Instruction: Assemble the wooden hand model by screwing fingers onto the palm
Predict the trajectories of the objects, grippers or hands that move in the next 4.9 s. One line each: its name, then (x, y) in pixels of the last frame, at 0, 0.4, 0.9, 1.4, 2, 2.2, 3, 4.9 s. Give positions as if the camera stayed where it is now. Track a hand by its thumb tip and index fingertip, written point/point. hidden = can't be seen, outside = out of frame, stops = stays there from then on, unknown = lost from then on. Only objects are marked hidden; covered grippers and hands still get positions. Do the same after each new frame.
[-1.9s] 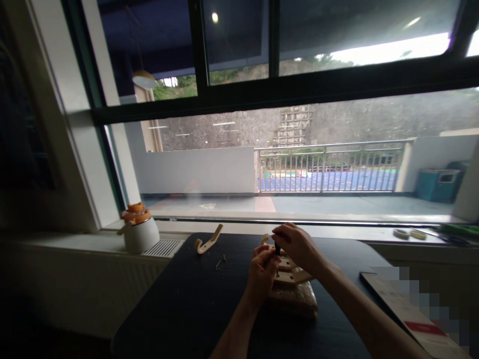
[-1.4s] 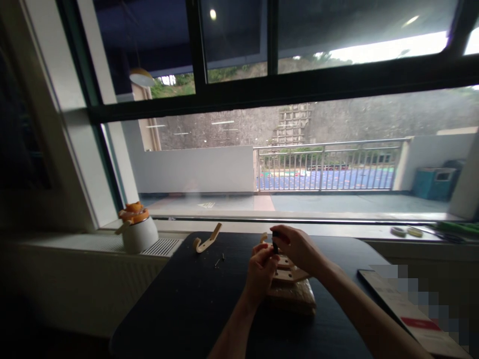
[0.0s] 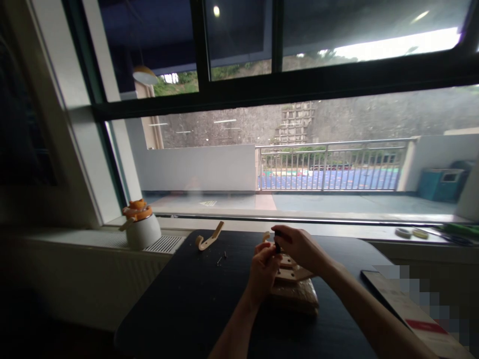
black-handled screwdriver: (278, 247) (277, 246) (277, 246) (277, 247) (277, 247) (276, 243) (290, 226) hidden
wooden palm block with attached fingers: (293, 286) (293, 286) (293, 286) (293, 286) (290, 283) (290, 279) (296, 252) (297, 247)
left hand: (281, 256)/(280, 250) (281, 256)/(280, 250) (279, 255)/(280, 250) (280, 257)/(280, 250) (280, 303)/(260, 249) (278, 297)/(262, 248) (293, 234)/(291, 234) (282, 250)/(280, 251)
right hand: (277, 237)/(270, 231) (275, 237)/(271, 232) (274, 236)/(272, 233) (276, 238)/(268, 231) (273, 237)/(267, 231) (273, 233)/(267, 226) (288, 219)/(282, 218) unknown

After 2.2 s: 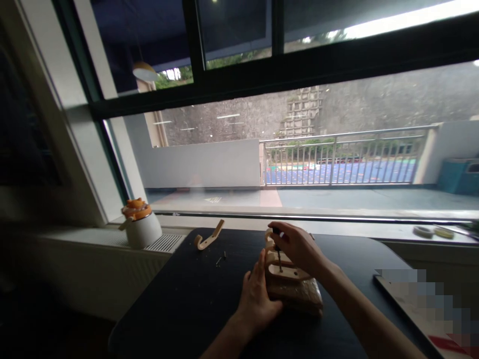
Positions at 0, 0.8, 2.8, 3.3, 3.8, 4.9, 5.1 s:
black-handled screwdriver: (278, 244) (293, 226) hidden (300, 266) (305, 218) (297, 230) (297, 229)
wooden palm block with attached fingers: (293, 283) (301, 253) (301, 248) (302, 247) (303, 251) stops
left hand: (280, 302)/(263, 248) (298, 234)/(296, 234) (285, 251)/(283, 252) (288, 253)/(283, 253) (288, 253)/(284, 251) (302, 241)/(301, 243) (304, 237)/(303, 239)
right hand: (275, 233)/(268, 226) (292, 218)/(285, 216) unknown

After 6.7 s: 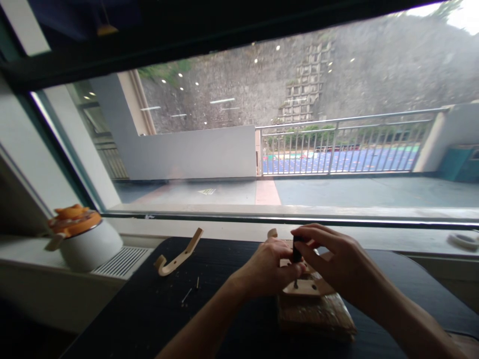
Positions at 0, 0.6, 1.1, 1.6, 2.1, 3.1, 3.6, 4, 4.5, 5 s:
left hand: (305, 268)/(305, 274) (308, 269)/(307, 276) (308, 268)/(306, 276) (304, 268)/(300, 277) (302, 268)/(302, 276) (307, 271)/(298, 280) unknown

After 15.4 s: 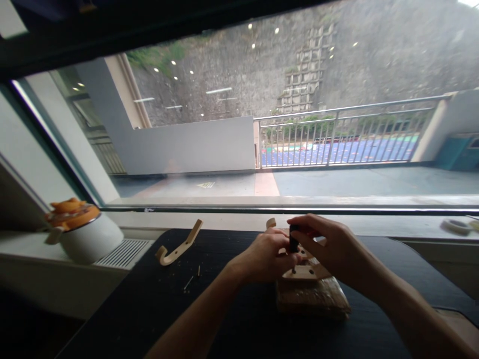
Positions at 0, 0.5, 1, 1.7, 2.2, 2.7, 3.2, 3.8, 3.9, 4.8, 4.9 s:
black-handled screwdriver: (293, 243) (300, 237) (307, 239) (326, 252) (303, 293) (303, 286) (309, 288) (309, 229) (309, 227) (298, 252) (296, 249)
wooden palm block with attached fingers: (309, 279) (309, 279) (309, 278) (308, 277) (307, 270) (310, 269) (312, 268) (296, 274) stops
left hand: (304, 258)/(303, 262) (300, 266)/(307, 250) (291, 276)/(297, 262) (291, 272)/(299, 239) (285, 246)/(293, 236) (286, 257)/(291, 243) (286, 262)/(295, 241) (270, 242)/(278, 235) (270, 235)/(278, 234) (281, 248)/(292, 249) (284, 250)/(295, 251)
right hand: (295, 232)/(286, 226) (293, 233)/(293, 233) (298, 230)/(305, 231) (318, 252)/(327, 256) (312, 308)/(292, 282) (323, 311)/(298, 280) (332, 312)/(303, 281) (304, 229)/(304, 229) (297, 227)/(303, 231) (286, 236)/(299, 243) (282, 231)/(295, 236)

